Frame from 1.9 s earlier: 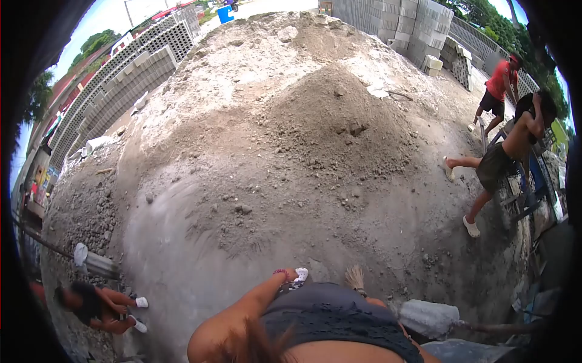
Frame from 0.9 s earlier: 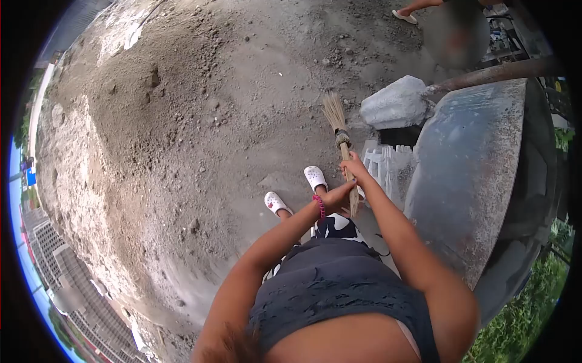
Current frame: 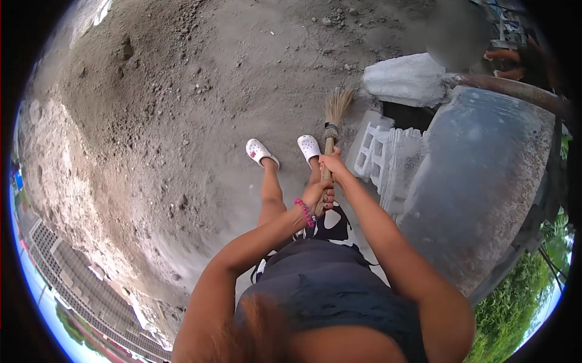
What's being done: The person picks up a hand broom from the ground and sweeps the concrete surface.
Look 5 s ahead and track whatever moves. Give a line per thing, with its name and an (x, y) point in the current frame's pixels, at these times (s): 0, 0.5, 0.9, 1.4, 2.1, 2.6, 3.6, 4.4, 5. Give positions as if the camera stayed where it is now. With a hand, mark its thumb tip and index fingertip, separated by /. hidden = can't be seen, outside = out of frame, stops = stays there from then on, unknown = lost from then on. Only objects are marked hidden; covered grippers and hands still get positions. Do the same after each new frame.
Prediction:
straw hand broom with wooden handle: (330, 140) (278, 143) (236, 160) (311, 182) (288, 201) (241, 204) (162, 177) (201, 125) (356, 53)
left hand: (332, 184)/(330, 186) (315, 203)/(315, 207) (234, 200)/(232, 204) (315, 230)/(312, 232) (310, 256)/(304, 260) (255, 242)/(251, 248) (195, 205)/(192, 211) (209, 169)/(206, 173) (341, 96)/(337, 95)
right hand: (320, 159)/(331, 147) (288, 176)/(292, 156) (231, 180)/(243, 165) (308, 198)/(316, 186) (287, 219)/(298, 197) (237, 215)/(241, 204) (178, 194)/(180, 184) (202, 154)/(213, 136) (334, 78)/(353, 74)

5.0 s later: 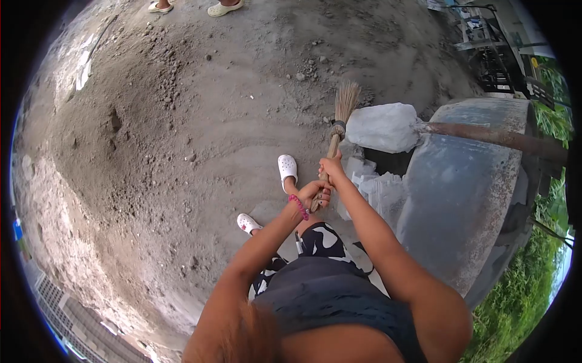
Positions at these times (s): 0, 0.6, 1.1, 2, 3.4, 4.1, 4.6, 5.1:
straw hand broom with wooden handle: (336, 138) (258, 147) (289, 115) (225, 141) (288, 12) outside (190, 31) (230, 51)
left hand: (330, 187)/(326, 187) (317, 188)/(315, 194) (308, 152)/(306, 155) (249, 181)/(246, 185) (283, 34)/(280, 36) (276, 27)/(272, 27) (236, 25)/(233, 26) (240, 67)/(237, 70)
right hand: (320, 163)/(336, 151) (282, 180)/(276, 159) (286, 142)/(292, 130) (229, 171)/(236, 155) (278, 32)/(292, 30) (260, 18)/(272, 15) (210, 39)/(206, 38) (236, 75)/(244, 65)

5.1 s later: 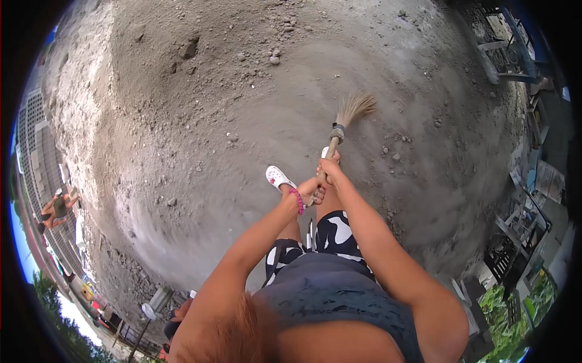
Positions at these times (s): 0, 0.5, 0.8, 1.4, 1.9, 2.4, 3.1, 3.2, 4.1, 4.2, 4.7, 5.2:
straw hand broom with wooden handle: (335, 141) (294, 136) (251, 176) (181, 180) (241, 256) (223, 200) (288, 274) (276, 258) (267, 254) (257, 239) (289, 270) (232, 167)
left hand: (326, 184)/(322, 185) (294, 212)/(290, 212) (248, 218)/(244, 219) (212, 224)/(214, 227) (255, 248)/(256, 250) (256, 216)/(258, 219) (303, 266)/(304, 269) (299, 255)/(301, 256) (293, 246)/(294, 250) (288, 240)/(289, 244) (323, 259)/(325, 259) (270, 190)/(271, 195)
right hand: (320, 162)/(335, 151) (285, 175)/(306, 156) (250, 193)/(263, 181) (202, 201)/(207, 192) (263, 252)/(263, 249) (248, 201)/(250, 201) (302, 267)/(303, 264) (294, 252)/(285, 238) (285, 251)/(277, 241) (277, 236)/(267, 223) (315, 268)/(300, 262) (260, 179)/(252, 159)

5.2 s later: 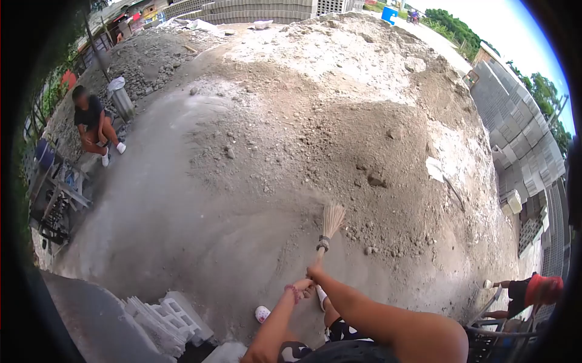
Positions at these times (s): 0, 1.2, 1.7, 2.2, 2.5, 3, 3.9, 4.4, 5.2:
straw hand broom with wooden handle: (322, 249) (306, 302) (311, 301) (313, 299) (313, 299) (312, 296) (308, 292) (307, 290) (311, 294)
left hand: (316, 284)/(311, 286) (318, 327)/(314, 329) (324, 324)/(320, 327) (325, 322)/(322, 325) (325, 322)/(323, 326) (326, 322)/(323, 325) (323, 320)/(323, 323) (319, 317)/(317, 320) (326, 319)/(323, 322)
right hand: (309, 270)/(320, 260) outside (385, 357)/(362, 361) (387, 352)/(367, 357) (385, 351)/(366, 357) (383, 348)/(364, 354) (381, 345)/(361, 350) (392, 335)/(365, 337) (393, 330)/(365, 329)

